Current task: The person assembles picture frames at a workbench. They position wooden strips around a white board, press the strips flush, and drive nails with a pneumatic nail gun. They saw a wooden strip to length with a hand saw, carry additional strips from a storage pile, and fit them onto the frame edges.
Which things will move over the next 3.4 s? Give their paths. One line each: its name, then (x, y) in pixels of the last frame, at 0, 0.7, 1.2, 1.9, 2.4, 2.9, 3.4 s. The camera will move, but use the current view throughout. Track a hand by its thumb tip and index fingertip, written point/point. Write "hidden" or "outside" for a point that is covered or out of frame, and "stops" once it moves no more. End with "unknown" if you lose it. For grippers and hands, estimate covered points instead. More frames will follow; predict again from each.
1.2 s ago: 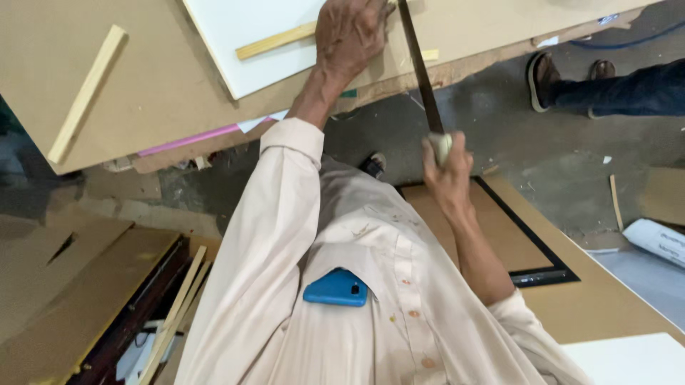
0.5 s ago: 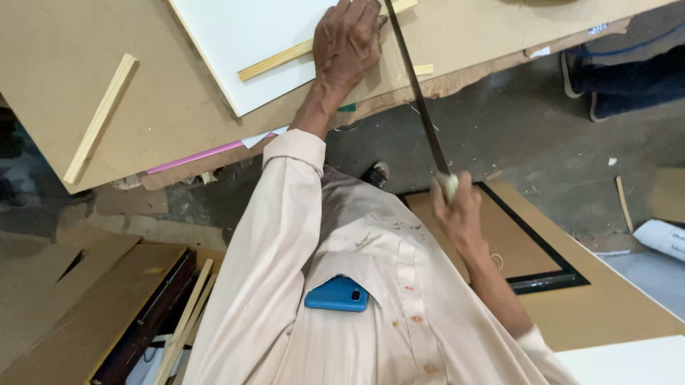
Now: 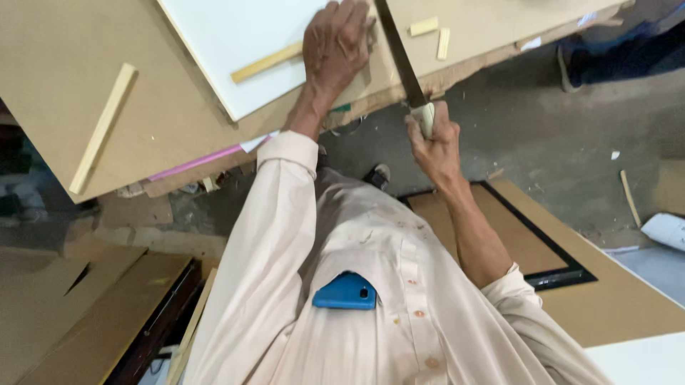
hand saw with cream handle: (400, 59) outside outside stops
thin wooden strip: (301, 49) (390, 121) (362, 138) (355, 132) (393, 75) (340, 52) (357, 59)
small wooden offcut: (443, 44) (466, 8) outside hidden hidden hidden hidden
left hand: (364, 23)/(362, 19) (393, 119)/(382, 118) (371, 111)/(358, 146) (380, 134)/(366, 130) (408, 46)/(402, 77) outside/(331, 41) outside/(327, 34)
right hand: (421, 136)/(432, 136) (439, 33)/(472, 21) (385, 28)/outside (433, 114)/(450, 91) (435, 93)/(445, 72) (386, 102)/(391, 53) (392, 108)/(395, 77)

